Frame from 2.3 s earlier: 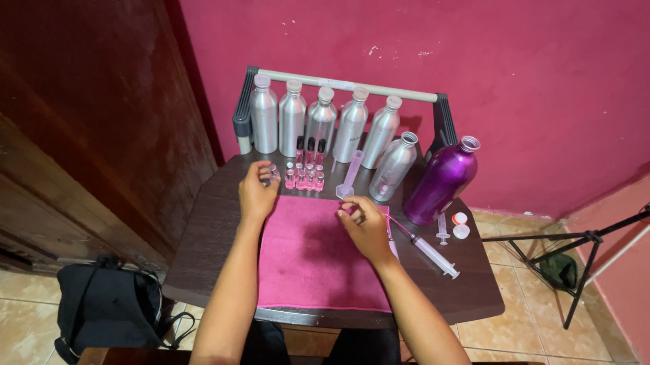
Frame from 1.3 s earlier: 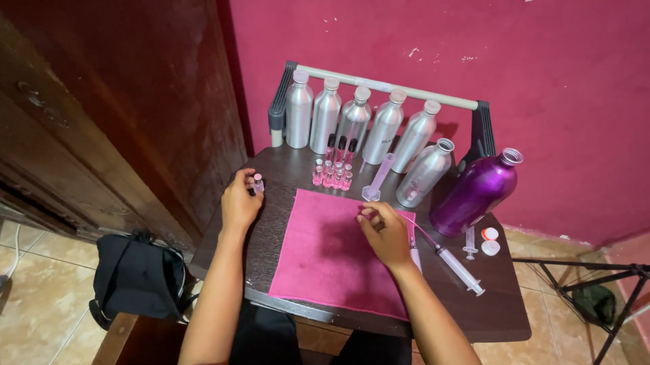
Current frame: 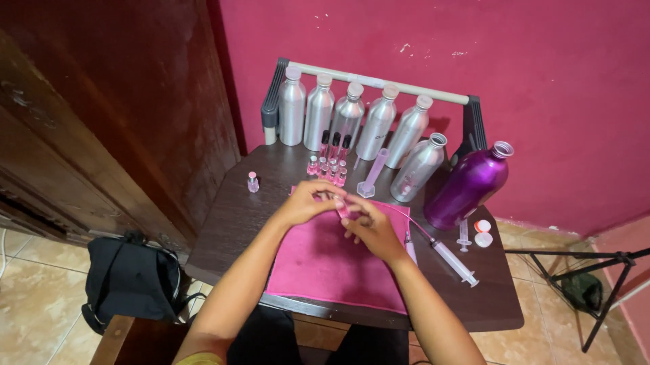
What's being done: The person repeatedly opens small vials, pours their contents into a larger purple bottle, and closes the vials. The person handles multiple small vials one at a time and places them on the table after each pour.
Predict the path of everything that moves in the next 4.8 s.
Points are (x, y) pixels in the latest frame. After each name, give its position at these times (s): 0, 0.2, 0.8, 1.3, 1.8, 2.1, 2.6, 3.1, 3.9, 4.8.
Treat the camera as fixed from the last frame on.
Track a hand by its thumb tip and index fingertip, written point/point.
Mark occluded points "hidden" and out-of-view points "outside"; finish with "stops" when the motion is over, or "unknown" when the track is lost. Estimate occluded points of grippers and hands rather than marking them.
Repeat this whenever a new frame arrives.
small glass vial: (343, 210) (347, 212) (353, 218) (346, 222) (363, 205) (357, 218) (355, 225) (356, 230) stops
small silver vial cap: (337, 200) (342, 207) (349, 210) hidden hidden hidden hidden hidden hidden hidden
tiny white plastic vial stopper: hidden hidden hidden (338, 217) (360, 199) (352, 215) (349, 223) hidden hidden hidden
left hand: (341, 206)/(344, 195) (348, 213)/(350, 202) (351, 208)/(355, 199) (344, 195)/(334, 208) (347, 202)/(347, 193) (344, 216)/(343, 220) (350, 227)/(341, 226) (348, 236)/(339, 234) (347, 235)/(334, 237) (346, 237)/(333, 237)
right hand: (343, 222)/(347, 197) (348, 221)/(340, 216) (345, 225)/(351, 218) (339, 227)/(344, 225) (356, 210)/(359, 201) (358, 220)/(353, 216) (354, 226)/(354, 229) (357, 233)/(360, 233) (356, 234)/(361, 238) (357, 236)/(355, 239)

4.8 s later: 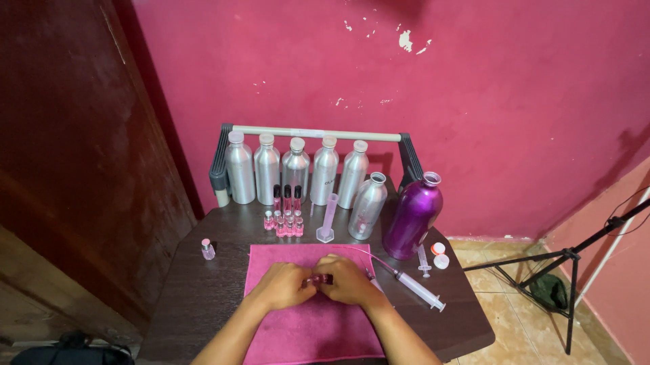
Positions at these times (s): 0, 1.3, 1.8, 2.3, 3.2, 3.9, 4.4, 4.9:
small glass vial: (320, 279) (321, 278) (321, 275) (320, 274) (315, 274) (313, 268) (329, 247) (434, 187)
left hand: (310, 286)/(297, 289) (312, 282)/(304, 285) (315, 276)/(306, 283) (313, 280)/(304, 284) (309, 278)/(304, 281) (308, 273)/(301, 275) (292, 254)/(285, 258) (306, 263)/(299, 270)
right hand: (320, 282)/(319, 286) (320, 282)/(315, 283) (319, 278)/(308, 277) (312, 275)/(311, 277) (309, 276)/(310, 279) (316, 273)/(312, 268) (320, 252)/(326, 240) (424, 194)/(430, 183)

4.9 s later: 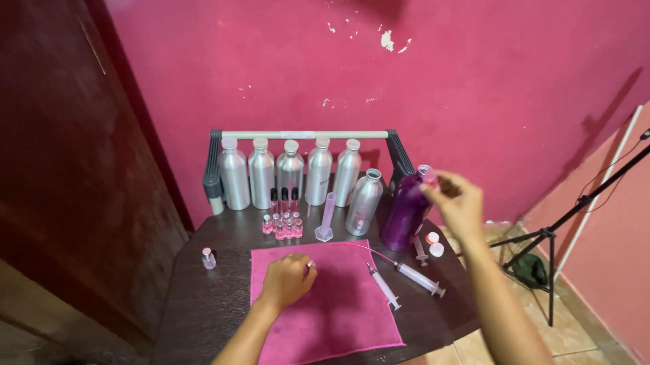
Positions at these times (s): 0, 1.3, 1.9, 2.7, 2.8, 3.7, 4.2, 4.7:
small glass vial: (431, 179) hidden (440, 163) (443, 155) (437, 161) (434, 156) (437, 153) (429, 161)
right hand: (422, 187)/(427, 176) (440, 154)/(428, 159) (434, 171)/(437, 157) (448, 161)/(457, 152) (442, 163)/(449, 154) (426, 161)/(436, 146) (433, 163)/(441, 148) (424, 167)/(432, 156)

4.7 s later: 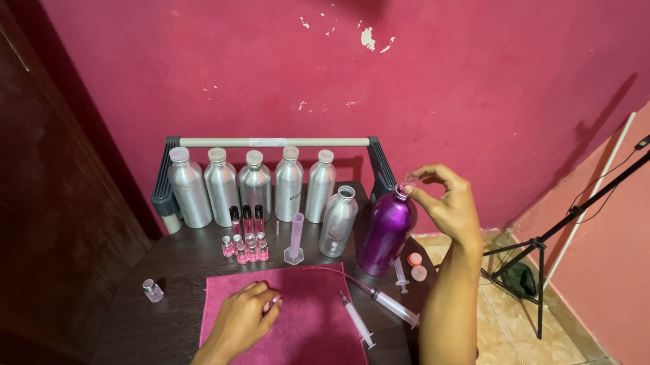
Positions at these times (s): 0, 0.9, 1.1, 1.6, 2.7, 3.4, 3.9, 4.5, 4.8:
small glass vial: (409, 182) (413, 174) (410, 179) (411, 180) (418, 177) (417, 181) (447, 164) (415, 180) (413, 181)
tiny white plastic vial stopper: (276, 299) (275, 299) (275, 299) (276, 299) hidden (272, 348) stops
left hand: (279, 301)/(277, 305) (278, 301)/(277, 302) (278, 301)/(278, 301) (278, 301)/(278, 301) (291, 353)/(276, 330) (284, 307)/(266, 312) stops
right hand: (404, 189)/(413, 176) (410, 180)/(419, 167) (405, 184)/(413, 169) (406, 186)/(413, 171) (412, 183)/(420, 168) (416, 184)/(425, 177) (456, 169)/(458, 174) (419, 181)/(432, 170) (413, 183)/(422, 172)

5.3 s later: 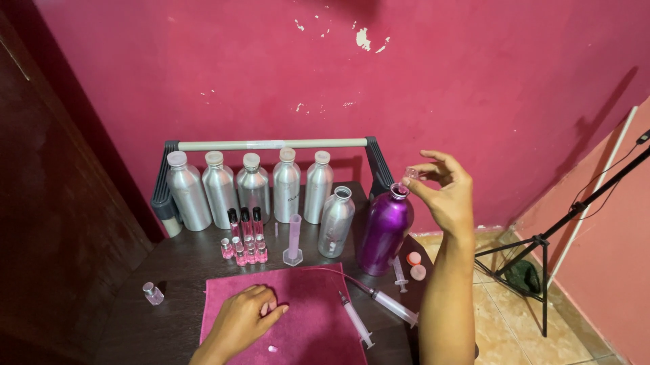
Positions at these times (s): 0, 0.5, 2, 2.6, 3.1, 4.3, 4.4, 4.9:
right hand: (403, 181)/(421, 154) (401, 178)/(421, 149) (401, 182)/(412, 159) (397, 186)/(415, 153) (413, 179)/(419, 159) (411, 183)/(414, 164) (411, 183)/(419, 166) (402, 182)/(423, 167)

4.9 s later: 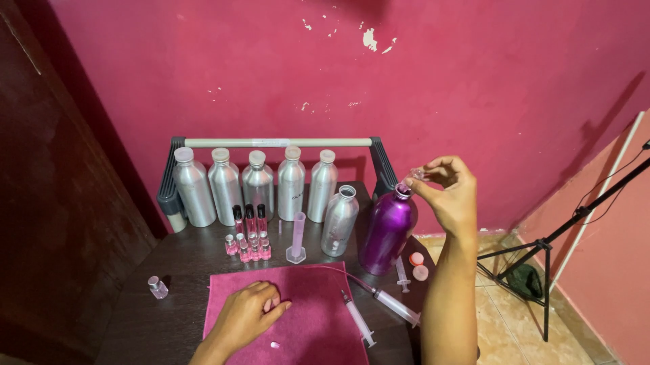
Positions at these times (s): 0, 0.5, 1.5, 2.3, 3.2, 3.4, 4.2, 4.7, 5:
small glass vial: (412, 178) (416, 180) (424, 198) (418, 183) (415, 180) (413, 180) (417, 174) (416, 178) (425, 173)
left hand: (288, 304)/(270, 310) (287, 304)/(268, 310) (288, 304)/(270, 310) (288, 304)/(270, 310) (287, 303)/(269, 310) (288, 304)/(271, 310) (289, 302)/(280, 296) (268, 293)/(282, 286) (280, 291)/(283, 281)
right hand: (407, 181)/(428, 168) (412, 183)/(418, 167) (428, 206)/(442, 199) (415, 189)/(426, 173) (409, 185)/(417, 175) (407, 184)/(415, 173) (411, 178)/(425, 161) (408, 179)/(429, 151) (433, 167)/(447, 147)

